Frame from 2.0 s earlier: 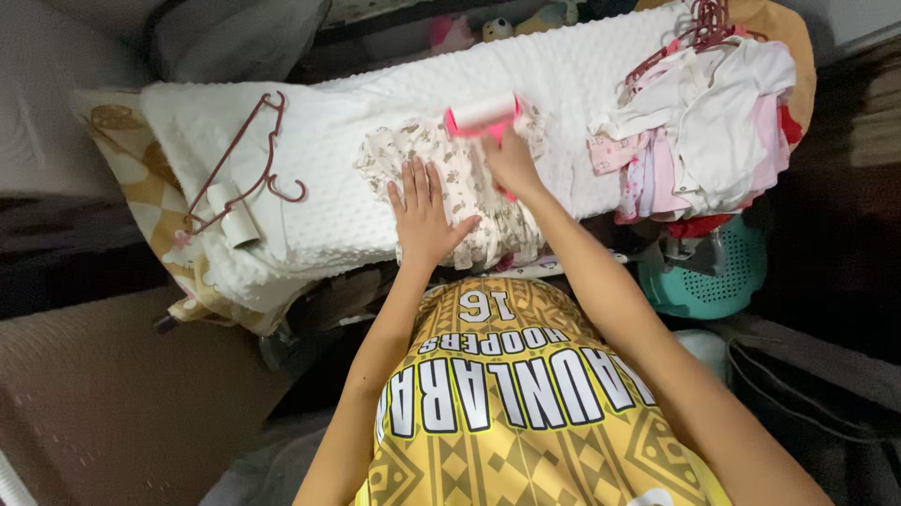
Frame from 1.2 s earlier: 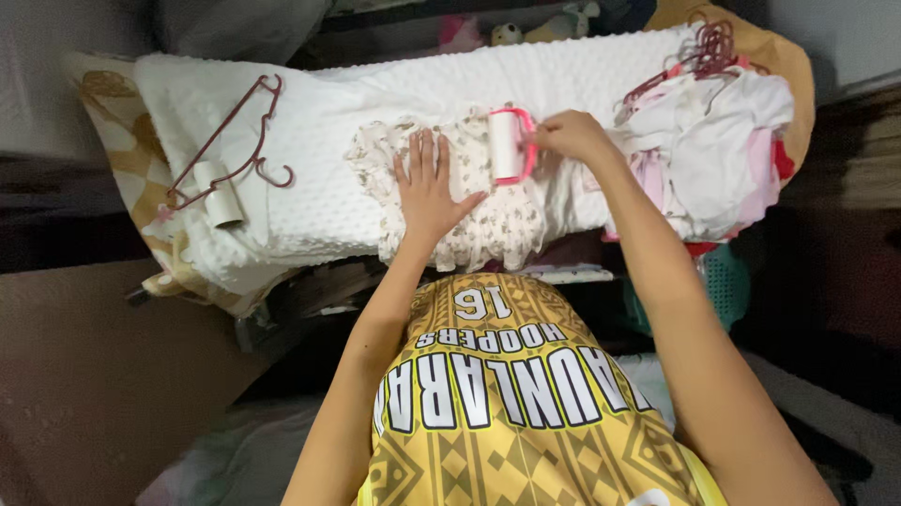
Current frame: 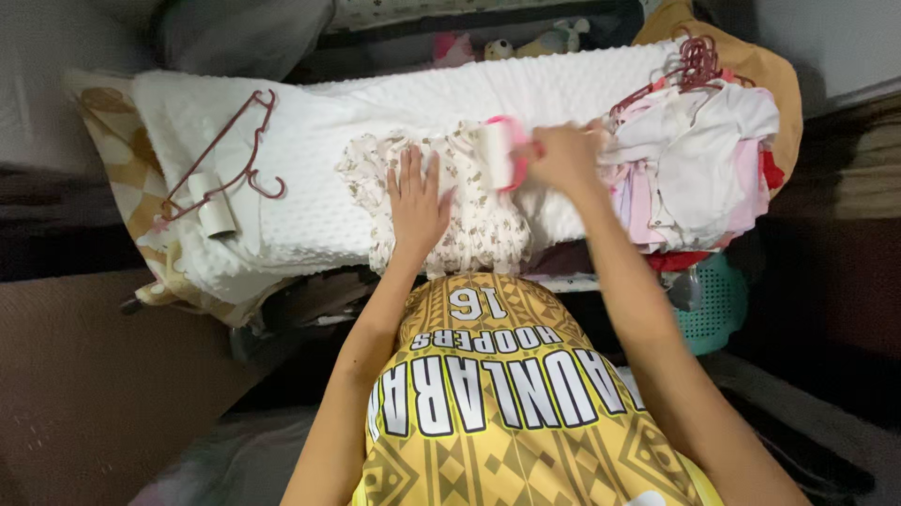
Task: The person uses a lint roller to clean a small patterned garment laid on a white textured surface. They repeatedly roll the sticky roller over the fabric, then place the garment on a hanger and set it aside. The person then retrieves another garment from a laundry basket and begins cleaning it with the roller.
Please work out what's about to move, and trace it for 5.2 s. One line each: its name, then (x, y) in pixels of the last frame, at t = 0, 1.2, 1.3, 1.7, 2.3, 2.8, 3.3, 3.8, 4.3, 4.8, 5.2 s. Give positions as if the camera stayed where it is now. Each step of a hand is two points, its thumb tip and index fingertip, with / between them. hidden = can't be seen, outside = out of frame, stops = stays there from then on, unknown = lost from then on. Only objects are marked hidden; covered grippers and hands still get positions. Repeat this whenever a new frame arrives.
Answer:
pink lint roller: (507, 155) (486, 214) (503, 208) (521, 141) (497, 55) (391, 175) (510, 181) (387, 186) (408, 190) (350, 194) (364, 200)
cream floral baby dress: (453, 201) (453, 201) (453, 201) (429, 207) (419, 156) (428, 155) (429, 165) (426, 149) stops
left hand: (451, 189)/(433, 154) (366, 218)/(355, 190) (365, 216)/(352, 188) (359, 183)/(307, 167) (321, 128)/(283, 103) (350, 184)/(344, 183) (354, 185)/(348, 185) (356, 216)/(343, 203) (343, 216)/(337, 208) (334, 226)/(333, 216) (325, 229)/(331, 222)
right hand: (523, 151)/(530, 157) (495, 209)/(507, 214) (517, 206)/(533, 211) (481, 171)/(515, 154) (481, 108)/(499, 89) (414, 177)/(422, 184) (533, 182)/(543, 189) (405, 181)/(417, 181) (430, 185)/(440, 188) (375, 189)/(381, 191) (381, 197)/(394, 206)

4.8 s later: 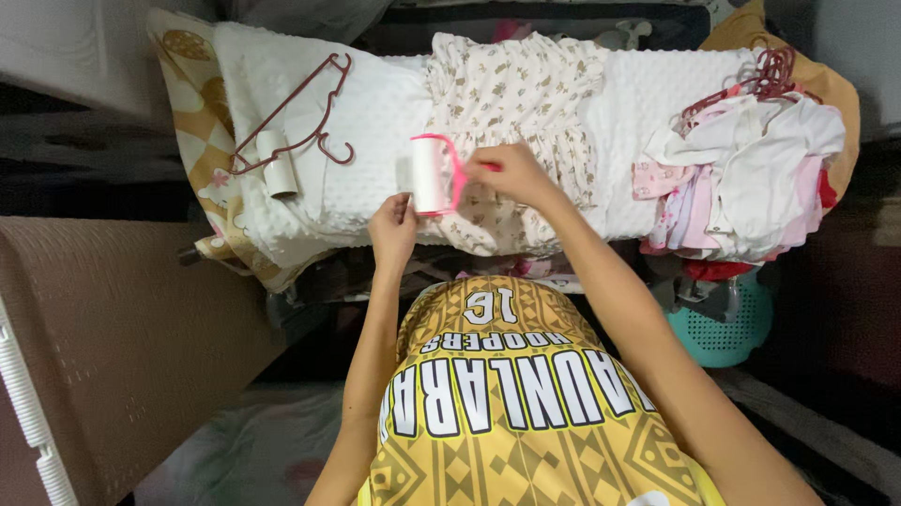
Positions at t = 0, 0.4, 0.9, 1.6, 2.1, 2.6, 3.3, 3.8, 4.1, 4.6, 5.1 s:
pink lint roller: (441, 174) (448, 181) (466, 170) (578, 190) (568, 189) (580, 197) (533, 169) (585, 128) (608, 189) (554, 172) (593, 163)
cream floral baby dress: (511, 135) (508, 139) (506, 136) (533, 130) stops
left hand: (411, 204)/(409, 195) (403, 206)/(406, 201) (403, 198)/(400, 184) (496, 182)/(482, 144) (486, 192)/(482, 184) (476, 188)/(477, 182) (497, 220)/(505, 210) (511, 220)/(518, 201) (539, 205)/(555, 187) (516, 224)/(528, 216) (534, 222)/(552, 197)
right hand: (468, 172)/(470, 174) (467, 181)/(475, 191) (487, 174)/(492, 176) (600, 198)/(610, 201) (585, 196)/(596, 200) (599, 205)/(606, 207) (528, 193)/(535, 198) (587, 150)/(582, 162) (605, 213)/(599, 230) (552, 197)/(561, 201) (595, 190)/(588, 205)

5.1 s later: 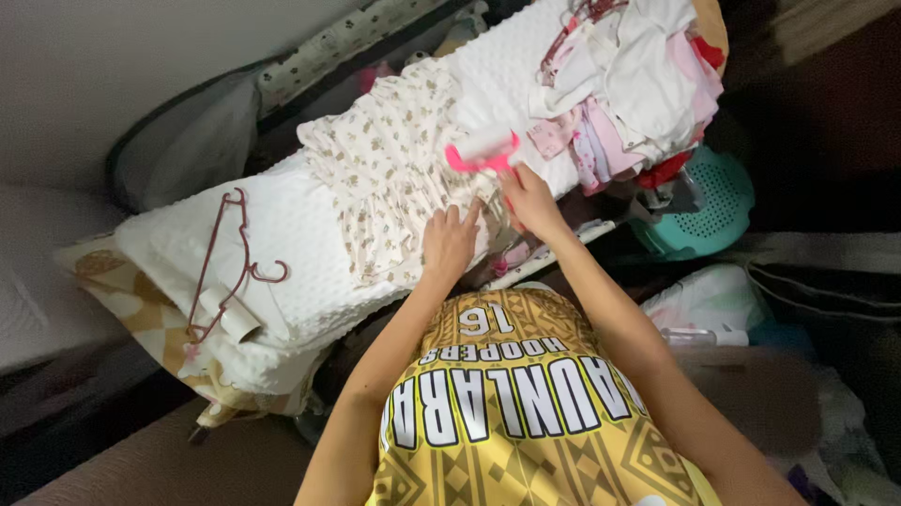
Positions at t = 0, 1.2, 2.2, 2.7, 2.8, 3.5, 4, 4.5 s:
pink lint roller: (487, 153) (473, 208) (450, 180) (456, 221) (452, 208) (459, 178) (463, 211) (502, 142)
left hand: (472, 230)/(474, 200) (468, 266)/(467, 240) (465, 275)/(472, 248) (453, 279)/(461, 258) (454, 278)/(460, 259) (464, 257)/(464, 248) (432, 234)/(403, 202) (446, 235)/(403, 204)
right hand: (503, 174)/(507, 189) (476, 215)/(487, 216) (451, 190)/(464, 189) (461, 234)/(472, 233) (456, 222)/(468, 220) (466, 195)/(479, 187) (474, 228)/(488, 227) (517, 161)/(524, 162)

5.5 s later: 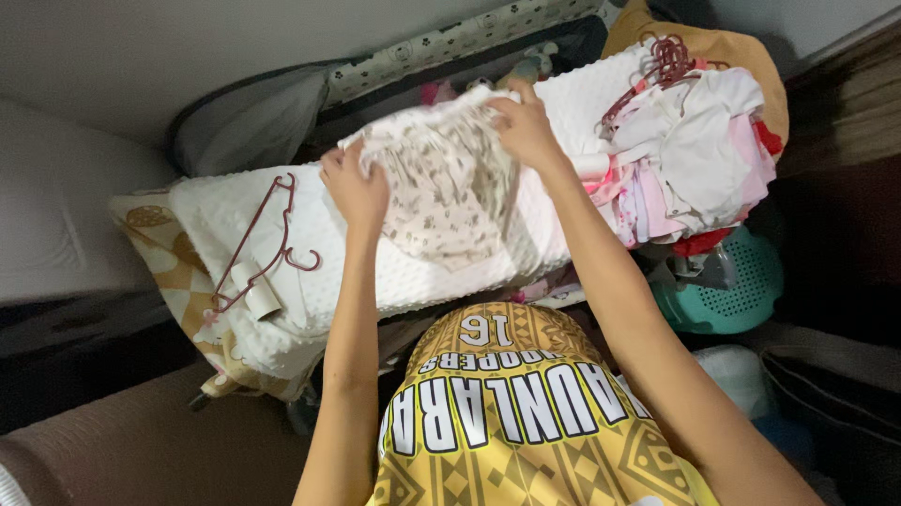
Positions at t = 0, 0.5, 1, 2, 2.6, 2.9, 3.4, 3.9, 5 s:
pink lint roller: (597, 176) (597, 176) (597, 176) (484, 171) (473, 207) (454, 201) (424, 133) (415, 208) (539, 240)
cream floral baby dress: (439, 176) (443, 173) (443, 180) (435, 183) (429, 179) (420, 181) (415, 198) (418, 181) (434, 183)
left hand: (373, 171)/(363, 146) (432, 188)/(432, 177) (489, 213)/(490, 182) (508, 285)/(507, 245) (480, 282)/(482, 246) (462, 286)/(476, 262) (463, 277)/(478, 259) (441, 292)/(445, 273) (495, 236)/(490, 232)
right hand: (497, 127)/(493, 111) (458, 245)/(454, 206) (499, 229)/(504, 202) (488, 197)/(505, 195) (490, 222)/(501, 220) (468, 222)/(483, 220) (446, 148)/(454, 153) (432, 223)/(449, 223) (542, 260)/(544, 269)

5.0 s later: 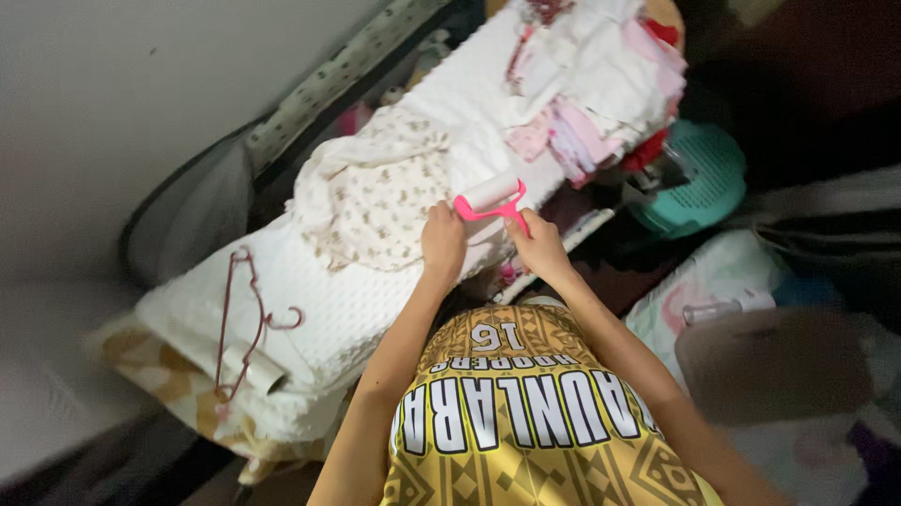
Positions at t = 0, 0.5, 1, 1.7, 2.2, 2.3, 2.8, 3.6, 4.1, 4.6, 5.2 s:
pink lint roller: (493, 201) (488, 202) (455, 218) (434, 242) (448, 249) (470, 249) (443, 202) (495, 147) (506, 143) stops
cream floral baby dress: (379, 193) (378, 201) (378, 198) (378, 198) (386, 198) (387, 197) (387, 188) (387, 188) (387, 174) (401, 186) (420, 231)
left hand: (458, 218)/(453, 216) (489, 241)/(494, 230) (485, 289)/(470, 254) (375, 252)/(330, 248) (356, 253)/(342, 253) (359, 256)/(338, 249) (416, 233)/(398, 207) (454, 165)/(420, 136) (432, 191)/(427, 168) (466, 224)/(439, 197) (419, 237)/(407, 204)
right hand: (508, 220)/(514, 227) (505, 221)/(509, 225) (469, 230)/(483, 226) (452, 247)/(464, 240) (471, 260)/(480, 250) (492, 261)/(495, 251) (460, 222)/(469, 215) (492, 158)/(511, 163) (441, 138)/(438, 138) (439, 152)/(433, 137) (446, 217)/(441, 182)

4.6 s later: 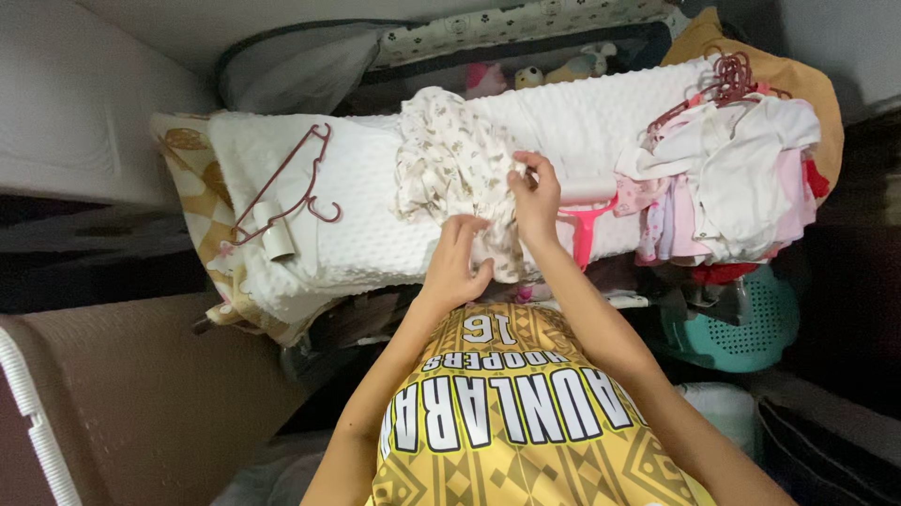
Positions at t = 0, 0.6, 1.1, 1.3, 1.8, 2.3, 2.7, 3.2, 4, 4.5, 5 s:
cream floral baby dress: (460, 176) (449, 226) (452, 297) (462, 293) (478, 305) (438, 223) (469, 220) (467, 221) (461, 226) (425, 221) (456, 229)
maroon plastic hanger: (293, 187) (293, 187) (293, 187) (293, 187) (293, 187) (293, 187) (293, 187) (243, 194) (247, 197) (401, 202) (467, 192)
left hand: (488, 258)/(482, 220) (441, 240)/(450, 207) (347, 315)/(340, 271) (358, 300)/(353, 269) (367, 336)/(367, 311) (354, 228)/(322, 197) (346, 250)/(327, 219) (296, 252)/(271, 228) (291, 224)/(291, 228) (418, 253)/(420, 243) (415, 194)/(414, 183)
right hand: (511, 176)/(515, 160) (476, 240)/(492, 210) (522, 307)/(522, 294) (518, 269)/(503, 262) (556, 334)/(547, 288) (438, 214)/(434, 170) (378, 259)/(354, 235) (303, 244)/(284, 215) (315, 222)/(320, 208) (432, 218)/(432, 207) (502, 182)/(494, 193)

